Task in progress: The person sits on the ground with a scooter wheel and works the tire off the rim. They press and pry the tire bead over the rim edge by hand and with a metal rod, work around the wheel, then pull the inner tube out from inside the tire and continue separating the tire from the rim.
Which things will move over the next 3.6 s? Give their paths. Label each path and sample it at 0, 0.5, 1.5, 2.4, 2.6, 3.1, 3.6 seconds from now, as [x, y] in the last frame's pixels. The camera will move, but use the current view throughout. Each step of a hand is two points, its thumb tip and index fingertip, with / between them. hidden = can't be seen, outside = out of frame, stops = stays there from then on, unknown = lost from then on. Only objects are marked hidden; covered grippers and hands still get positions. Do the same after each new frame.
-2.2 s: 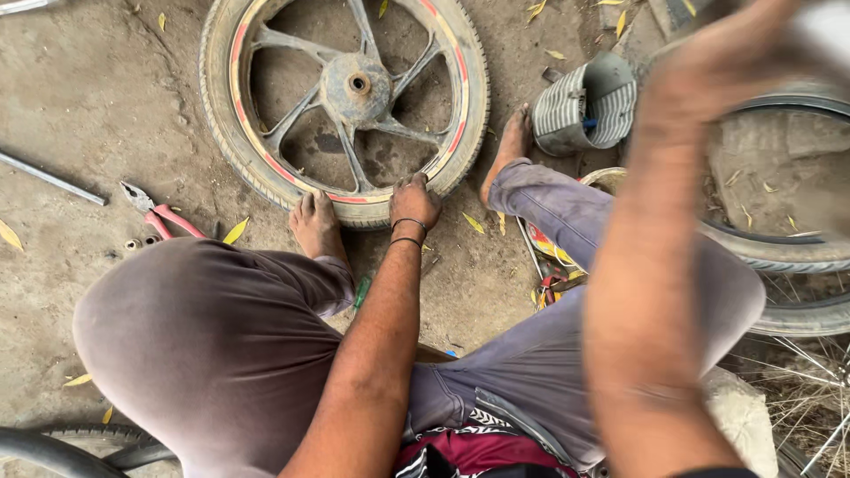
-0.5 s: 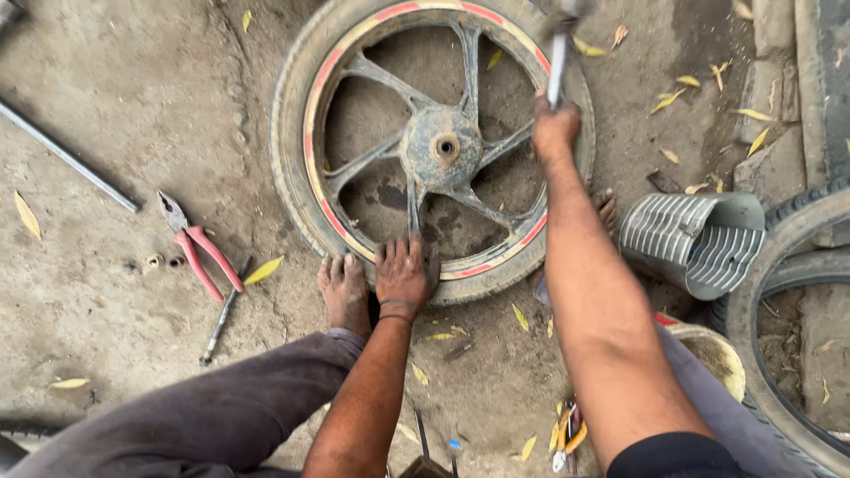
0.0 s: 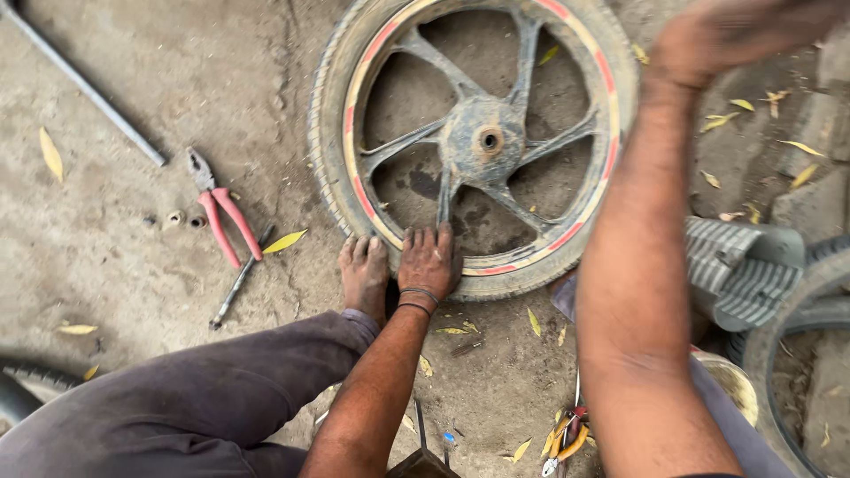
spoked wheel with tire: [475, 138] [481, 137] [481, 134] [470, 158] [469, 151] [476, 133] [553, 251]
metal-handled hammer: hidden hidden [337, 143] [512, 387] [453, 421] outside outside
left hand: [461, 246]/[446, 217] [463, 244]/[448, 214] [467, 233]/[451, 204] [460, 242]/[440, 212] [458, 243]/[441, 214] [472, 250]/[453, 223] [545, 180]/[542, 161]

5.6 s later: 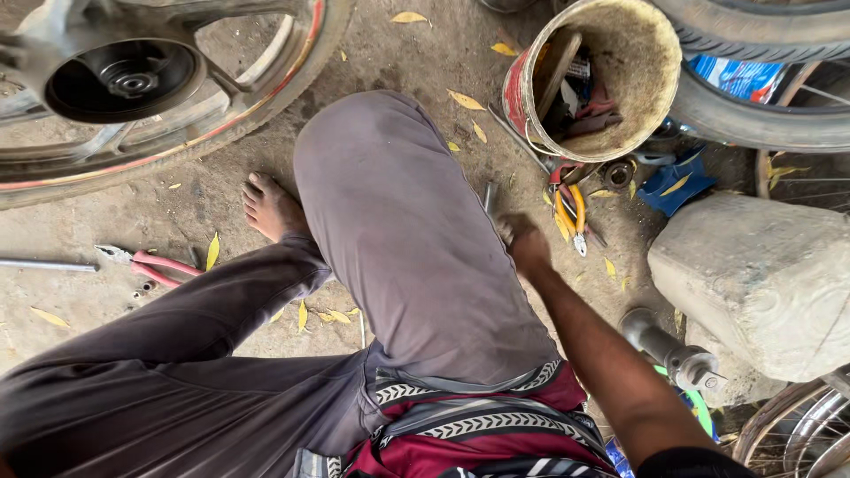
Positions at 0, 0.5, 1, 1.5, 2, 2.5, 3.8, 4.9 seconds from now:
spoked wheel with tire: hidden hidden [47, 22] outside outside outside outside hidden
long red-handled screwdriver: [534, 151] [534, 151] [510, 146] [465, 136] [351, 111] outside [251, 12] hidden
right hand: [491, 227]/[499, 209] [563, 195]/[582, 179] [552, 156]/[566, 118] [552, 175]/[552, 147] [518, 193]/[480, 100] outside [276, 89]/[287, 85] [650, 214]/[610, 175]

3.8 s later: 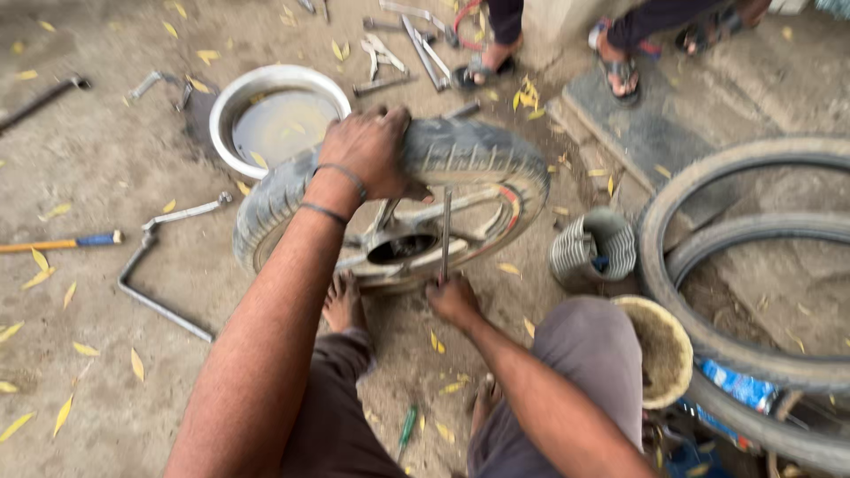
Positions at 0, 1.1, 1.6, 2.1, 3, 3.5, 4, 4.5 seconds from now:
spoked wheel with tire: [398, 210] hidden hidden [380, 199] [381, 225] [368, 203] [378, 198] [350, 199]
long red-handled screwdriver: [445, 242] hidden hidden [261, 152] [326, 237] [323, 220] [360, 278] [279, 354]
flat-tipped metal tire lever: hidden hidden hidden hidden [487, 232] [463, 211] [435, 233] [394, 218]
right hand: [432, 281]/[437, 281] [689, 453]/[653, 417] [599, 459]/[609, 461] [609, 438]/[618, 438] [521, 267]/[511, 240] [458, 244]/[472, 260] [416, 221]/[418, 231] [370, 219]/[375, 236]

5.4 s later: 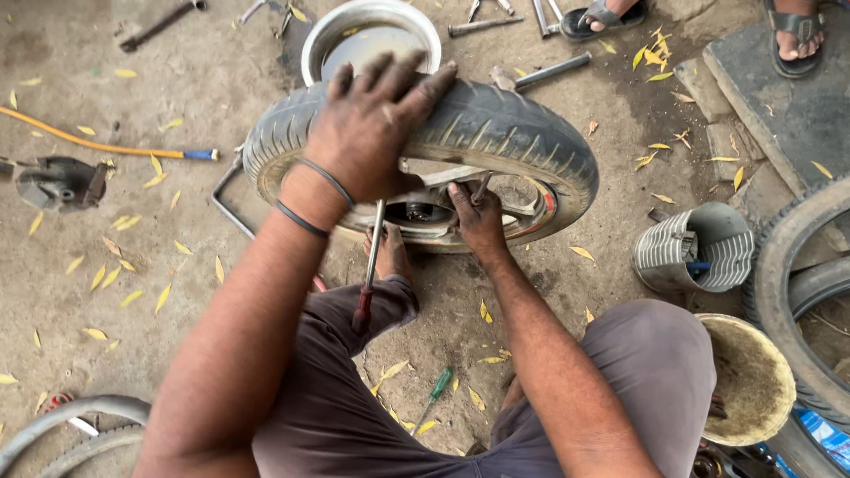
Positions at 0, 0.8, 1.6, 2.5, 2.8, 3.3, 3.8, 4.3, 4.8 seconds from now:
spoked wheel with tire: [425, 170] [395, 194] [409, 159] [411, 138] [415, 138] [427, 151] [428, 143] [423, 140] [421, 138]
long red-handled screwdriver: [371, 266] [371, 248] [389, 191] [399, 182] [403, 171] [395, 203] [405, 177] [395, 164] [396, 164]
flat-tipped metal tire lever: [481, 189] [458, 223] [516, 216] [599, 144] [574, 172] [566, 211] [528, 194] [531, 197] [592, 223]
left hand: [415, 185]/[439, 62] [345, 198]/[329, 103] [390, 139]/[385, 33] [400, 119]/[397, 28] [410, 112]/[405, 23] [408, 94]/[431, 34] [417, 107]/[427, 25] [402, 113]/[401, 18] [399, 104]/[396, 25]
right hand: [450, 187]/[449, 194] [431, 217]/[442, 223] [543, 238]/[551, 226] [638, 154]/[651, 140] [579, 186]/[589, 197] [548, 234]/[552, 251] [493, 200]/[500, 204] [516, 246]/[519, 238] [597, 248]/[598, 257]

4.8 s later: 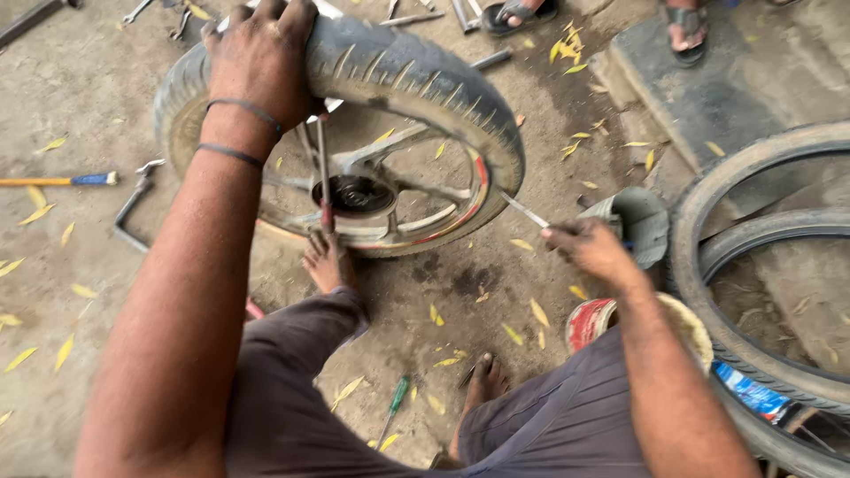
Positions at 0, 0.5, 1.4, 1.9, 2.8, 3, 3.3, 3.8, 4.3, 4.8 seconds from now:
spoked wheel with tire: [348, 143] [334, 146] [325, 153] [338, 162] [359, 151] [370, 149] [356, 151] [360, 162] [409, 183] [411, 163]
long red-handled screwdriver: [324, 173] [318, 187] [307, 205] [317, 211] [338, 187] [365, 184] [356, 175] [361, 186] [367, 250] [374, 319]
flat-tipped metal tire lever: [529, 214] [513, 189] [513, 195] [518, 196] [475, 198] [474, 186] [477, 197] [470, 208] [400, 229] [470, 167]
left hand: [320, 108]/[305, 22] [311, 129]/[289, 27] [286, 156]/[262, 55] [294, 136]/[285, 66] [333, 125]/[333, 42] [358, 98]/[359, 35] [350, 115]/[341, 34] [345, 122]/[350, 52] [395, 204]/[382, 72] [433, 140]/[403, 39]
right hand: [536, 238]/[537, 247] [529, 205]/[532, 200] [516, 206]/[551, 217] [503, 207]/[543, 219] [465, 191]/[450, 202] [459, 168]/[439, 177] [436, 211]/[441, 202] [423, 235]/[422, 238] [397, 234]/[405, 220] [431, 210]/[435, 193]

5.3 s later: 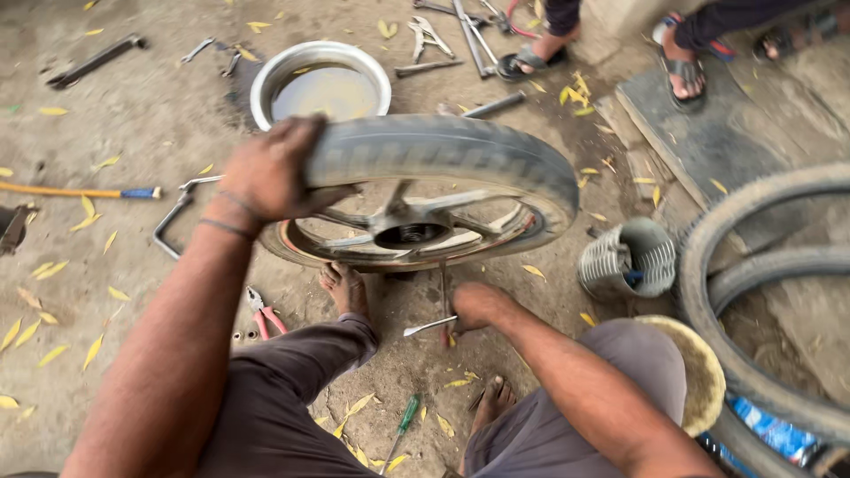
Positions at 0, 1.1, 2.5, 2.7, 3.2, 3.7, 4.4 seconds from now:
spoked wheel with tire: [414, 197] [434, 189] [442, 185] [445, 196] [448, 187] [451, 205] [469, 198]
flat-tipped metal tire lever: [433, 324] [492, 160] [460, 188] [492, 202] [399, 259] [541, 185] [501, 209]
left hand: [355, 192]/[324, 110] [455, 179]/[456, 122] [334, 203]/[320, 152] [367, 192]/[368, 141] [444, 174]/[422, 108] [481, 194]/[478, 126] [497, 203]/[486, 120]
right hand: [456, 336]/[454, 321] [542, 175]/[521, 174] [416, 211]/[404, 223] [454, 216]/[423, 221] [429, 288]/[436, 275] [589, 198]/[595, 188] [469, 210]/[464, 232]

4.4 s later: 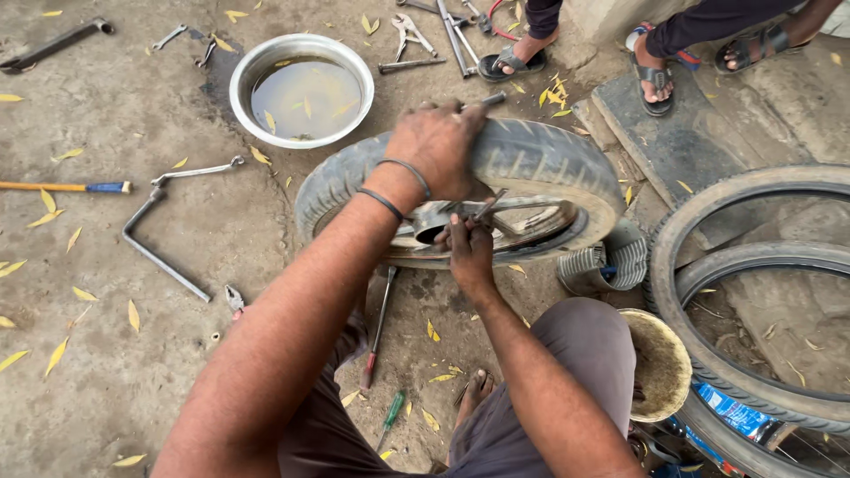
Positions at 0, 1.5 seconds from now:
spoked wheel with tire: [458, 197] [430, 194]
left hand: [485, 201]/[475, 120] [316, 200]/[299, 129]
right hand: [455, 208]/[450, 230] [431, 238]/[430, 244]

